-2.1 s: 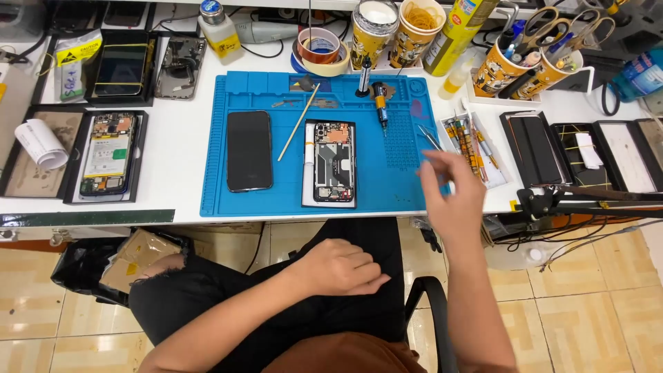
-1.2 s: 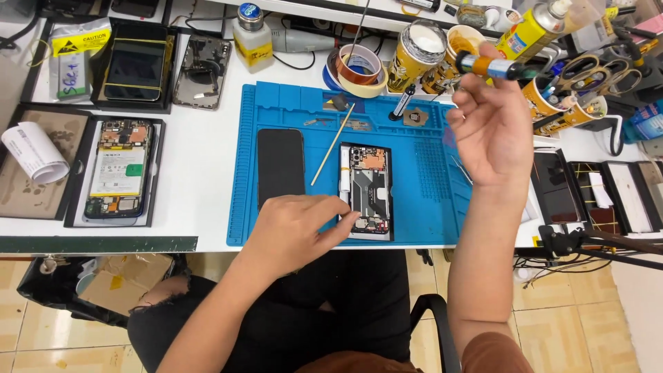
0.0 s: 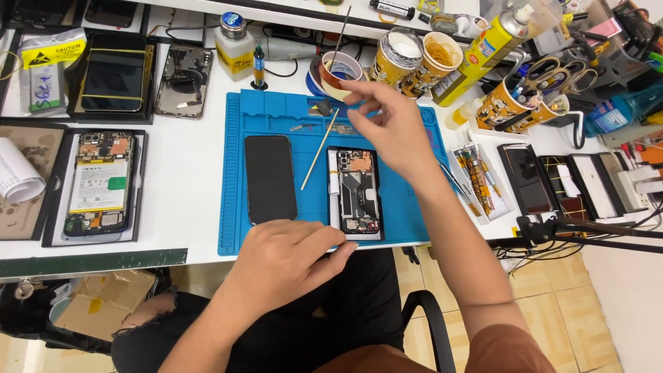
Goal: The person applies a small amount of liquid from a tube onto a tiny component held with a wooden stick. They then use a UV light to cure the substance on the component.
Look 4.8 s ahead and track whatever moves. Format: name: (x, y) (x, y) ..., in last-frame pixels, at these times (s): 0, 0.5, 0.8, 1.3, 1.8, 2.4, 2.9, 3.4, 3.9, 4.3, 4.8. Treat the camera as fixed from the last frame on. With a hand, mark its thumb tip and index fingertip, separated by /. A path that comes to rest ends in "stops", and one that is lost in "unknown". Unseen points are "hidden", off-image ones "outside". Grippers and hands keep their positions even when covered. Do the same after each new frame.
left hand: (349, 243)/(333, 248) (368, 243)/(353, 248) (364, 246)/(313, 174) (235, 180)/(249, 153) (118, 208)/(109, 145) (24, 268)/(162, 183) (220, 173)/(208, 158) (220, 176)/(224, 172) (261, 190)/(244, 177) (320, 206)/(262, 154) (359, 218)/(333, 182)
right hand: (352, 112)/(342, 85) (383, 154)/(372, 117) (371, 219)/(337, 194) (285, 264)/(260, 231) (280, 281)/(234, 256) (243, 205)/(276, 162) (243, 217)/(277, 163) (250, 230)/(308, 171) (393, 188)/(398, 173) (392, 195)/(398, 161) (387, 177)/(387, 147)

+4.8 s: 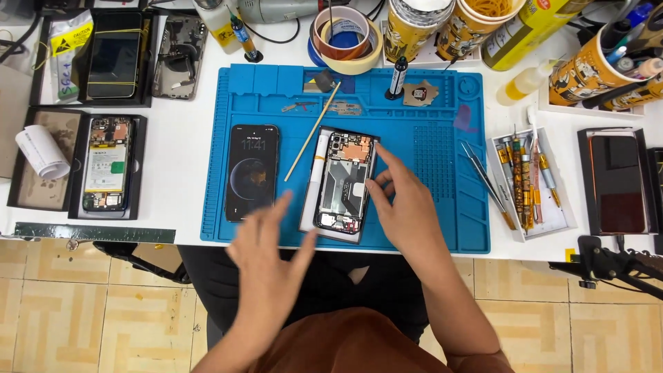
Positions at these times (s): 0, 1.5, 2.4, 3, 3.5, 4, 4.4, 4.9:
opened phone with exposed copper board: (345, 182) (339, 160) (337, 167) (410, 179) (386, 176) (327, 173) (325, 176) (338, 180)
box tray holding black phone back cover and paper roll: (339, 185) (328, 175) (325, 179) (340, 178) (320, 179) (163, 170) (172, 161) (184, 159)
left hand: (316, 236)/(288, 194) (305, 230)/(287, 196) (303, 229)/(279, 192) (305, 200)/(301, 183) (273, 207)/(276, 190) (121, 206)/(116, 191) (130, 188)/(128, 173) (123, 159)/(119, 150)
right hand: (368, 184)/(378, 146) (315, 194)/(345, 151) (304, 183)/(372, 121) (372, 187)/(441, 144) (358, 189)/(418, 142) (310, 190)/(364, 124) (309, 190)/(348, 130) (327, 174)/(354, 144)

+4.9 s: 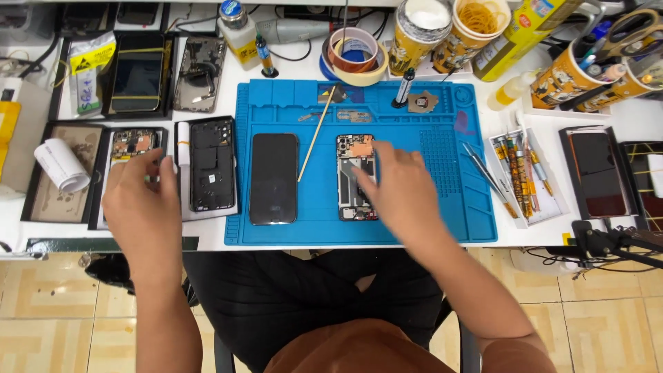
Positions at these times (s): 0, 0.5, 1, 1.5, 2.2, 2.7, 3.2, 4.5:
thin wooden stick with dark tip: (317, 134) (320, 134) (321, 129) (346, 141) (369, 155) (371, 161) (371, 158) (359, 204)
left hand: (164, 161)/(160, 152) (334, 118)/(321, 104) (328, 112)/(327, 99) (351, 128)/(355, 116) (377, 151)/(382, 138) (380, 158)/(383, 145) (382, 160)/(380, 147) (373, 205)/(373, 196)
right hand: (352, 170)/(373, 144) (405, 106)/(425, 81) (417, 114)/(429, 128) (394, 138)/(393, 158) (382, 114)/(369, 109) (385, 121)/(371, 120) (390, 120)/(372, 119) (300, 84)/(297, 78)

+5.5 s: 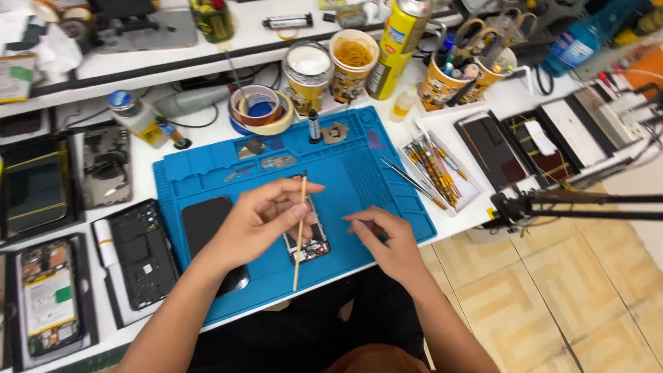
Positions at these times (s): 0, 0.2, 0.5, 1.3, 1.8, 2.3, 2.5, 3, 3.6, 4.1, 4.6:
black syringe tube with orange tape band: (172, 132) (172, 132) (172, 132) (168, 129) (249, 158) (295, 188) (305, 177) (335, 149) (348, 129) (366, 145) (359, 145)
thin wooden stick with dark tip: (299, 233) (292, 226) (286, 219) (257, 270) (251, 278) (289, 250) (279, 238) (264, 195) (273, 207) (281, 205) (289, 204)
left hand: (304, 210)/(318, 189) (297, 200)/(309, 182) (298, 197)/(299, 178) (267, 264)/(282, 241) (265, 281)/(277, 267) (295, 265)/(302, 252) (293, 242)/(296, 230) (273, 179)/(271, 159) (286, 199)/(286, 181) (295, 199)/(296, 184) (297, 202)/(293, 183)
right hand: (354, 221)/(343, 217) (359, 220)/(348, 218) (366, 200)/(354, 197) (151, 142)/(169, 115) (231, 167)/(226, 151) (280, 188)/(279, 172) (296, 178)/(297, 165) (344, 135)/(342, 114) (338, 131)/(391, 88) (375, 142)/(400, 118) (359, 134)/(359, 116)

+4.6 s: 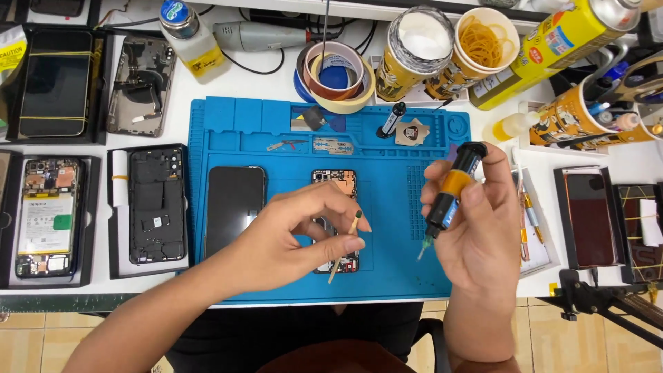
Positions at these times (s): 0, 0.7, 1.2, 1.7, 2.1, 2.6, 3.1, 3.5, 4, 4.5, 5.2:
black syringe tube with orange tape band: (454, 186) (457, 177) (454, 185) (478, 223) (483, 244) (474, 248) (484, 257) (470, 251) (484, 256) (470, 246) (475, 253)
thin wooden stick with dark tip: (345, 247) (357, 263) (358, 270) (372, 279) (370, 276) (363, 264) stops
left hand: (356, 247)/(360, 222) (367, 252)/(374, 240) (367, 233)/(377, 215) (370, 258)/(374, 247) (372, 275)/(374, 262) (365, 271)/(364, 253) (365, 274)/(365, 257) stops
right hand: (475, 190)/(473, 153) (458, 203)/(479, 144) (426, 202)/(502, 166) (452, 228)/(537, 217) (462, 255)/(558, 243) (463, 267)/(529, 253) (483, 275)/(547, 275) (390, 264)/(474, 260) (484, 275)/(555, 263) (439, 257)/(495, 256) (450, 264)/(519, 259)

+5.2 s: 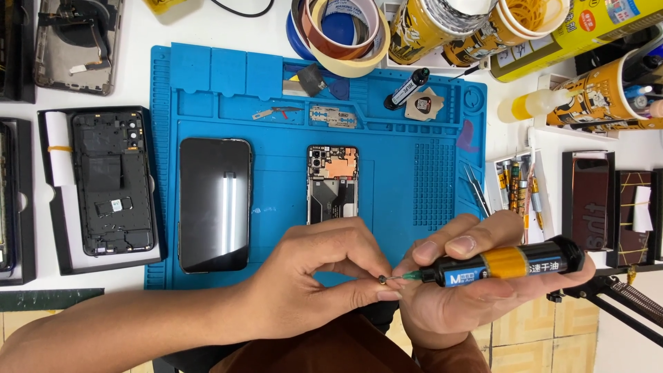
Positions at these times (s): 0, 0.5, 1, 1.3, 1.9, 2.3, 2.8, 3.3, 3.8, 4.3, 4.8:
right hand: (472, 270)/(561, 275) (444, 264)/(555, 270) (421, 268)/(538, 268) (395, 271)/(532, 264) (501, 270)/(572, 258) (400, 266)/(529, 264) (399, 267)/(527, 263) (393, 267)/(529, 263) (405, 258)/(545, 260) (508, 271)/(578, 245) (532, 278)/(596, 245)

